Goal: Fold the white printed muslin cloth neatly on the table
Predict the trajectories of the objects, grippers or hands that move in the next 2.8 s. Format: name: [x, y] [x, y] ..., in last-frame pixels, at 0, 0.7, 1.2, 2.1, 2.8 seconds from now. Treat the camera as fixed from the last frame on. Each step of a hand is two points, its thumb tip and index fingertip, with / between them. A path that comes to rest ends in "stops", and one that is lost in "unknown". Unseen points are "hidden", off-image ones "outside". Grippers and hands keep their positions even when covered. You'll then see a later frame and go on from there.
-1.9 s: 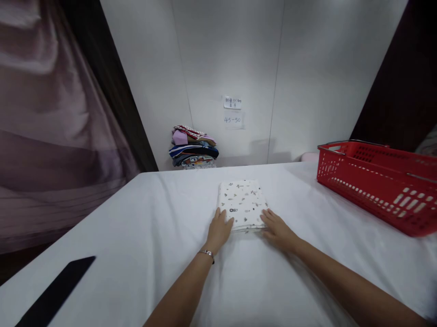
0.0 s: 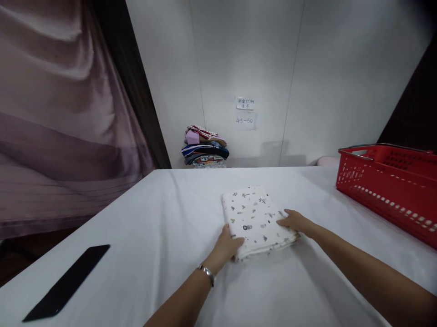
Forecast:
white printed muslin cloth: [256, 221] [258, 228] [258, 228] [252, 230] [250, 233]
left hand: [241, 237]/[231, 225] [234, 223]/[221, 211] [232, 219]/[220, 212] [232, 217]/[221, 211] [239, 220]/[228, 208]
right hand: [279, 222]/[283, 211] [273, 215]/[274, 216] [272, 207]/[268, 211] [260, 206]/[255, 195] [241, 219]/[238, 204]

